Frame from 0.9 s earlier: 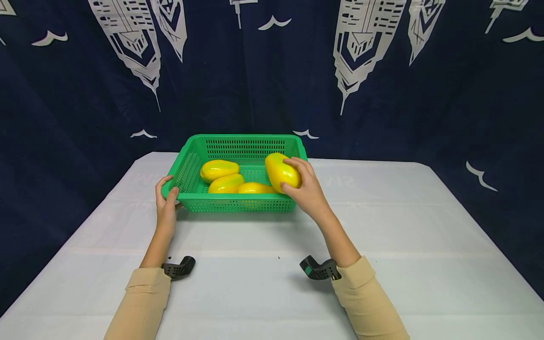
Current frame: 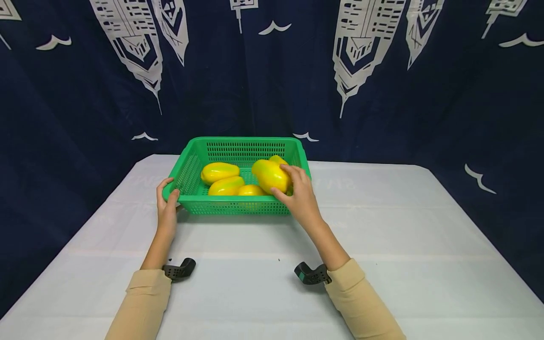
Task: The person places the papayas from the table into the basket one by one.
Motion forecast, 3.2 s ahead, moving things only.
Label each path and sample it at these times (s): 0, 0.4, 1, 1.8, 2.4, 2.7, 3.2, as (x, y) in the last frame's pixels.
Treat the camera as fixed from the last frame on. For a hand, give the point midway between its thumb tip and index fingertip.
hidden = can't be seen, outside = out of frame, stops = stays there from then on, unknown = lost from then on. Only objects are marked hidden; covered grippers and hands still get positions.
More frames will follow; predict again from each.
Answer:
right hand: (282, 178) (279, 182) (280, 183) (302, 171) (355, 168) (376, 169) (373, 178)

